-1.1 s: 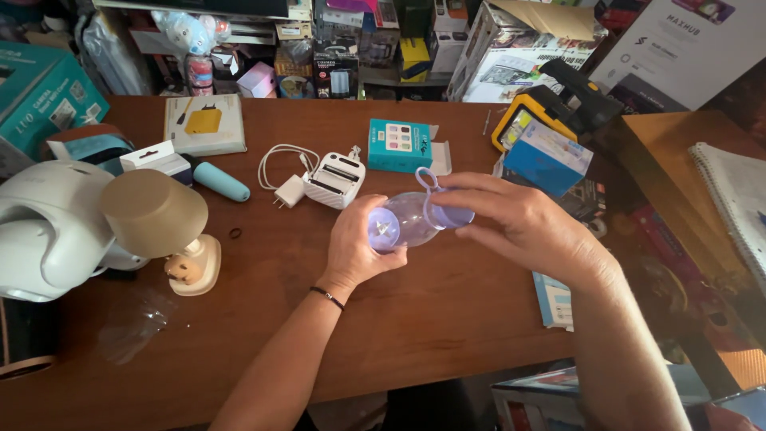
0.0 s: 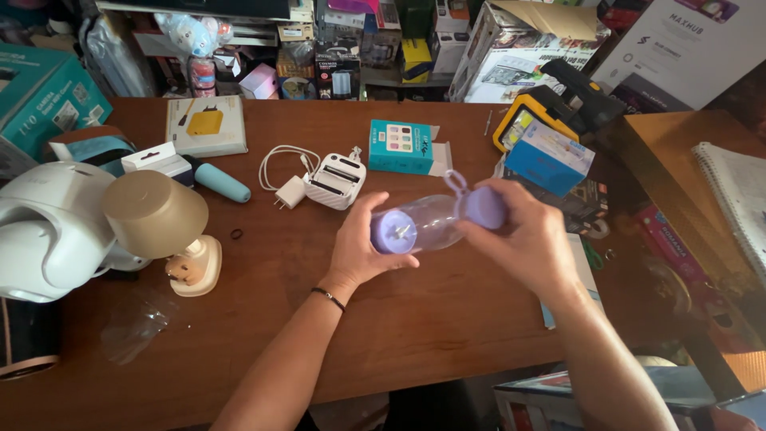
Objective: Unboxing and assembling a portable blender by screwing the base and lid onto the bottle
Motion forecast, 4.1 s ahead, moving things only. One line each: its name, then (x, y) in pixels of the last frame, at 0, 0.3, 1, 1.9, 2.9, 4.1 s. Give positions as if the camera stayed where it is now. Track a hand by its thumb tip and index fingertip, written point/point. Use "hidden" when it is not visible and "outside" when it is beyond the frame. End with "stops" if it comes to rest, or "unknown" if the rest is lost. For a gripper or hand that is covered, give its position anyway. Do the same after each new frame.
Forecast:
clear portable blender bottle with purple base and lid: (433, 221) (427, 194) (412, 212) (413, 218) (410, 222) (416, 219)
left hand: (418, 265)/(383, 194) (372, 208)/(366, 192) (333, 199)/(341, 171) (334, 201)/(346, 175) (336, 204)/(345, 178) (354, 221)/(349, 178)
right hand: (459, 230)/(478, 189) (480, 214)/(506, 171) (493, 233)/(498, 189) (511, 234)/(489, 214) (508, 237)/(493, 226) (519, 212)/(509, 211)

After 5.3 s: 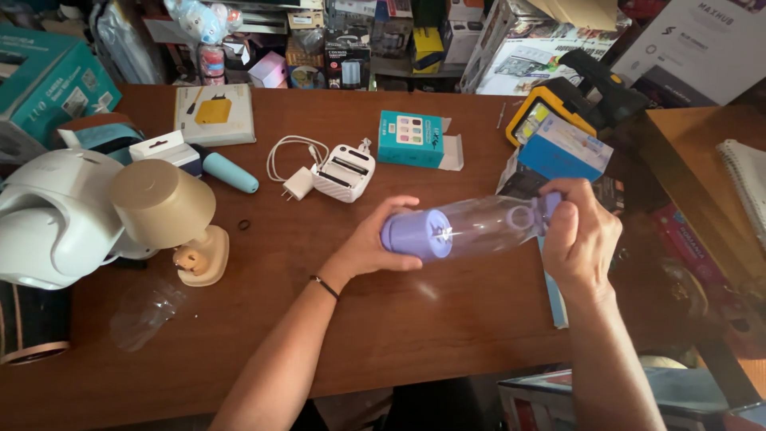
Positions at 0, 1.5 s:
clear portable blender bottle with purple base and lid: (472, 227) (460, 199)
left hand: (419, 270)/(414, 202) (442, 271)/(421, 207)
right hand: (571, 202)/(547, 191) (433, 249)/(467, 196)

